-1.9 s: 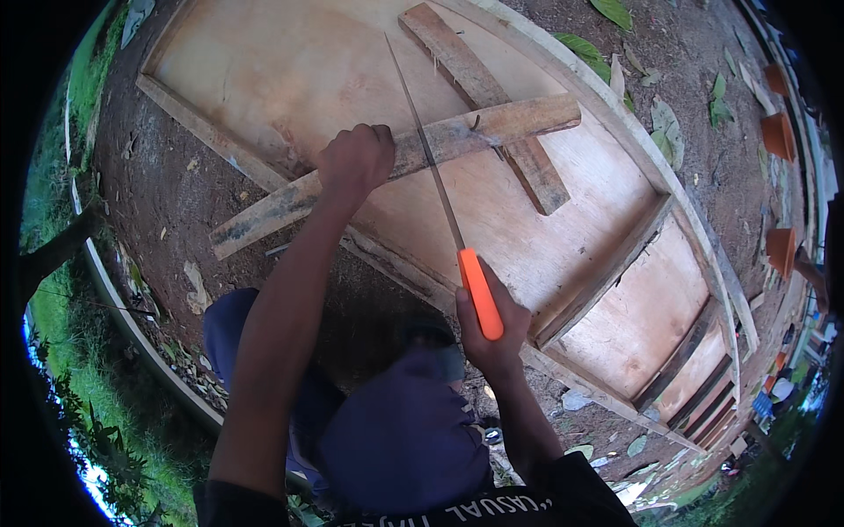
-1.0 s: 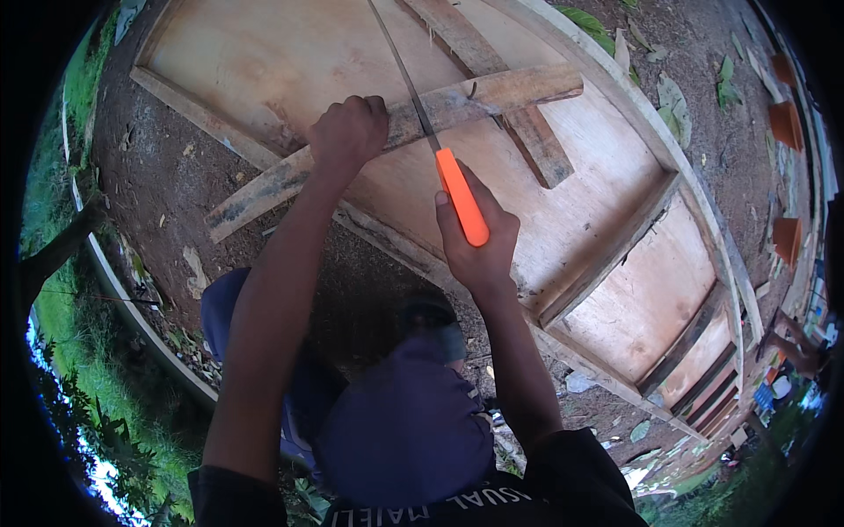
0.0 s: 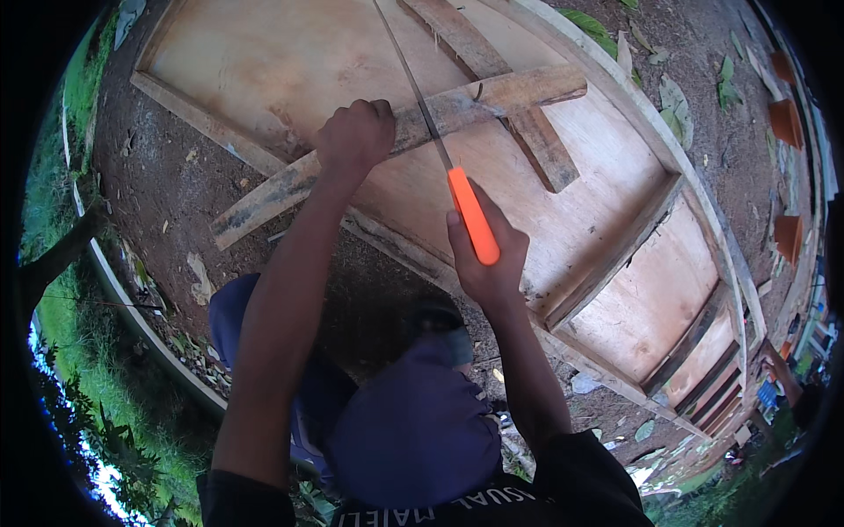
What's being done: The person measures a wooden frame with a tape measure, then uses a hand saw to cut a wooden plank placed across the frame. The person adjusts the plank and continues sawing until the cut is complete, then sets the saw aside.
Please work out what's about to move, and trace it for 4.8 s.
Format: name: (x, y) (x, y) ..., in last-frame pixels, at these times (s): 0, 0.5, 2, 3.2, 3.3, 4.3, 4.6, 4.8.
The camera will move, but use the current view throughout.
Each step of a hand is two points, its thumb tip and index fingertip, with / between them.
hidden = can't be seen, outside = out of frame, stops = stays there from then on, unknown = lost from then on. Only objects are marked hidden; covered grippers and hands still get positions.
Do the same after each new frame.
hand saw with orange handle: (444, 158) (440, 167) (442, 166) (680, 119) (795, 162) (511, 222) (488, 229) (497, 224)
long wooden plank with nail: (401, 130) (397, 131) (389, 123) (415, 167) (411, 167) (315, 328) stops
left hand: (379, 104)/(368, 125) (376, 109)/(363, 125) (372, 106)/(361, 123) (394, 135)/(381, 146) (393, 135)/(380, 146) (379, 176)/(444, 158) (343, 260)/(454, 197) (345, 288)/(469, 208)
right hand: (453, 218)/(467, 185) (452, 232)/(467, 196) (453, 225)/(467, 186) (573, 308)/(602, 255) (663, 357)/(673, 311) (552, 315)/(536, 340) (529, 317)/(511, 331) (528, 309)/(497, 314)

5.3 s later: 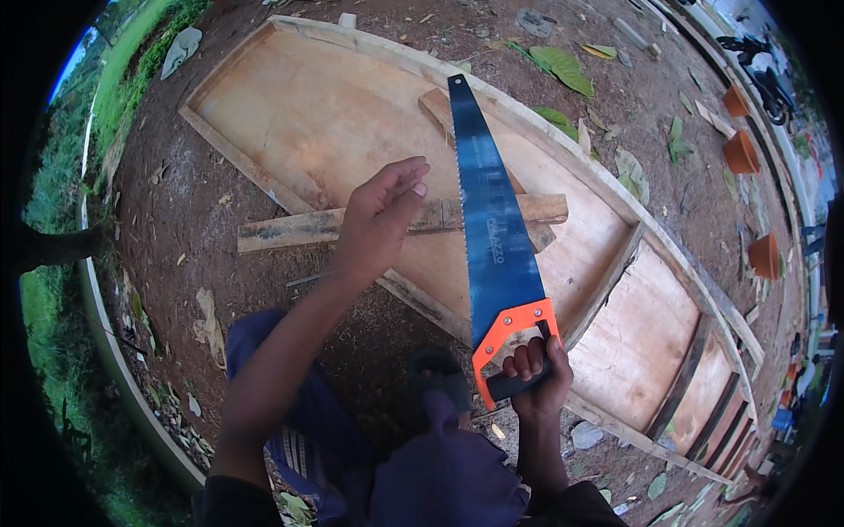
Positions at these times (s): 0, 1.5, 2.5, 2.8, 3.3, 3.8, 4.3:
hand saw with orange handle: (501, 257) (479, 270) (460, 202) (480, 293) (476, 271) (459, 200) (451, 165)
long wooden plank with nail: (411, 217) (414, 187) (423, 184) (419, 191) (420, 185) (428, 184) (433, 182)
left hand: (424, 190)/(425, 166) (418, 212)/(399, 193) (420, 213)/(400, 194) (411, 217)/(394, 199) (417, 213)/(397, 196) stops
right hand: (555, 337)/(536, 318) (491, 350)/(504, 316) (465, 254)/(478, 229) (479, 343)/(494, 304) (480, 309)/(491, 281) (457, 259)/(472, 233) (449, 233)/(462, 206)

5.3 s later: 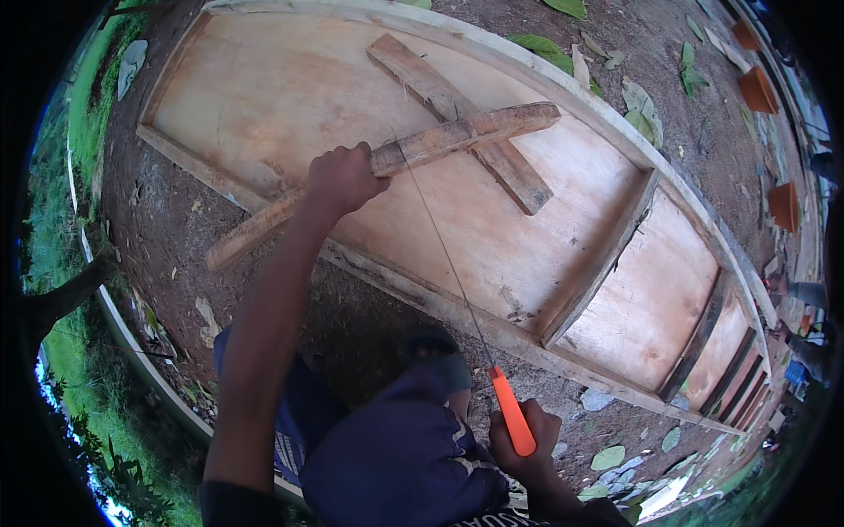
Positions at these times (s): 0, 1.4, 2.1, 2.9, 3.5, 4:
hand saw with orange handle: (473, 319) (408, 167) (455, 283) (461, 283) (470, 299) (415, 174)
right hand: (486, 405)/(500, 410) (415, 233)/(430, 246) (463, 355)/(479, 359) (477, 373)/(495, 382) (492, 386)/(505, 392) (432, 246)/(446, 254)

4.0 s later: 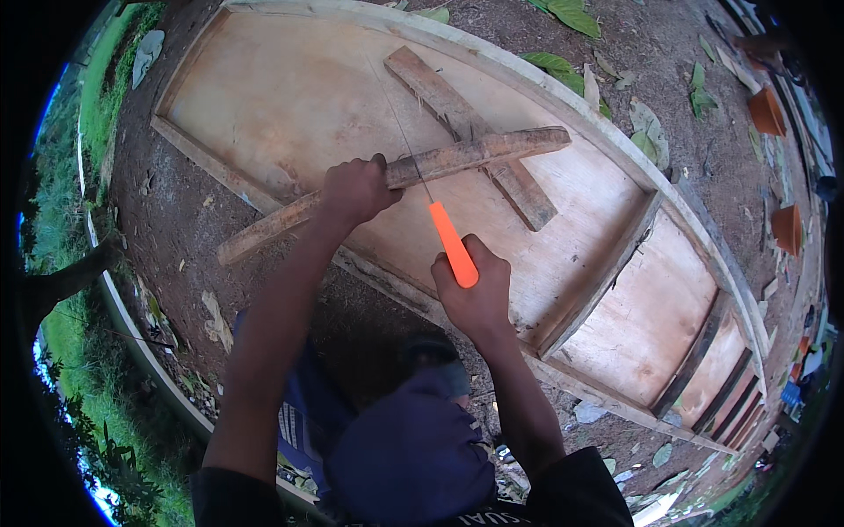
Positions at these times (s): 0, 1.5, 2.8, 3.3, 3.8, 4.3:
hand saw with orange handle: (427, 192) (464, 319) (421, 148) (420, 151) (420, 151) (425, 161)
right hand: (440, 262)/(453, 270) (474, 392)/(486, 397) (431, 224)/(445, 236) (432, 233)/(445, 240) (434, 240)/(448, 250) (437, 244)/(450, 250)

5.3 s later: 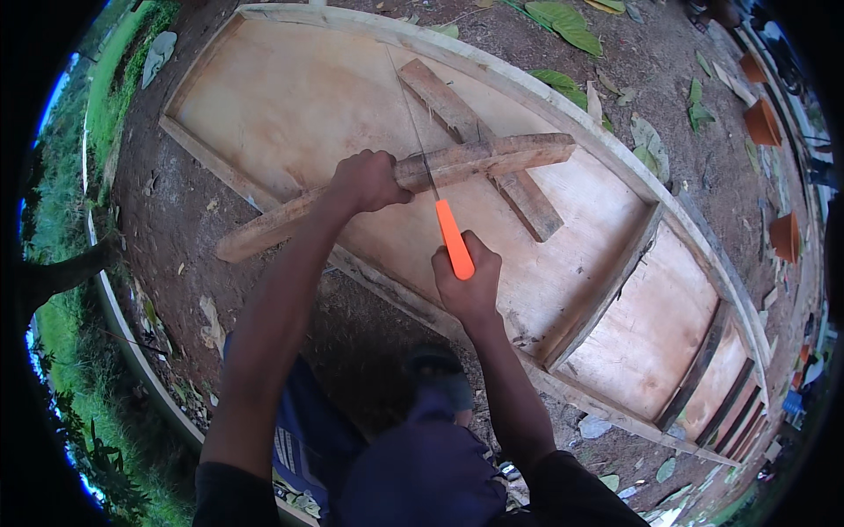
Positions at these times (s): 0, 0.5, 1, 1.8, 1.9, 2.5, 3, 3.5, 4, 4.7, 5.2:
hand saw with orange handle: (434, 188) (437, 191) (434, 186) (458, 291) (459, 299) (442, 221) (450, 248) (430, 196) (510, 183) (471, 276) (469, 265)
long wooden plank with nail: (398, 177) (401, 178) (398, 178) (390, 179) (391, 181) (396, 178) (397, 179) (391, 183) (395, 190) (392, 189) (389, 197)
left hand: (405, 200)/(383, 180) (406, 200)/(383, 181) (405, 201)/(382, 178) (397, 203)/(375, 184) (401, 202)/(378, 183) (405, 199)/(383, 180) (404, 202)/(380, 182) (407, 202)/(379, 180) (403, 197)/(374, 152) (397, 195)/(394, 185) (417, 207)/(393, 185)
right hand: (447, 270)/(459, 282) (446, 266)/(458, 273) (444, 262)/(454, 271) (464, 363)/(476, 365) (468, 368)/(480, 369) (450, 286)/(461, 293) (455, 313)/(467, 315) (435, 259)/(447, 265) (496, 296)/(508, 300) (485, 368)/(498, 375) (483, 346)/(495, 351)

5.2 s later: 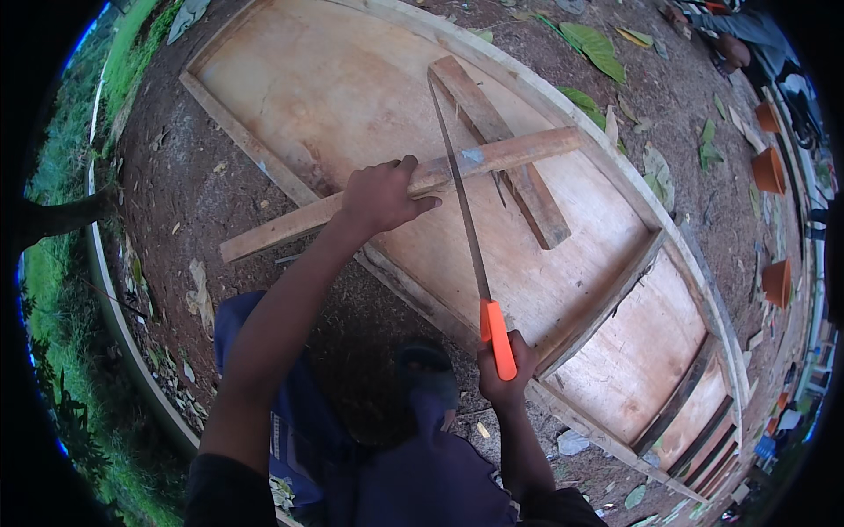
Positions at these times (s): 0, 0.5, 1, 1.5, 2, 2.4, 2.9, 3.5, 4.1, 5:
hand saw with orange handle: (477, 261) (469, 262) (471, 268) (463, 232) (475, 277) (477, 280) (479, 280) (454, 174) (472, 288) (489, 245)
left hand: (434, 196)/(412, 172) (435, 161)/(399, 175) (434, 160)/(396, 181) (430, 160)/(391, 180) (429, 162)/(393, 180) (407, 147)/(381, 172) (412, 151)/(387, 171) (410, 144)/(388, 170) (405, 150)/(382, 174) (412, 162)/(388, 181)
right hand: (480, 344)/(492, 350) (470, 346)/(481, 355) (477, 349)/(489, 357) (474, 318)/(488, 329) (482, 339)/(494, 350) (484, 348)/(496, 357) (490, 344)/(501, 353) (466, 265)/(476, 276) (476, 348)/(491, 351) (478, 341)/(489, 344)

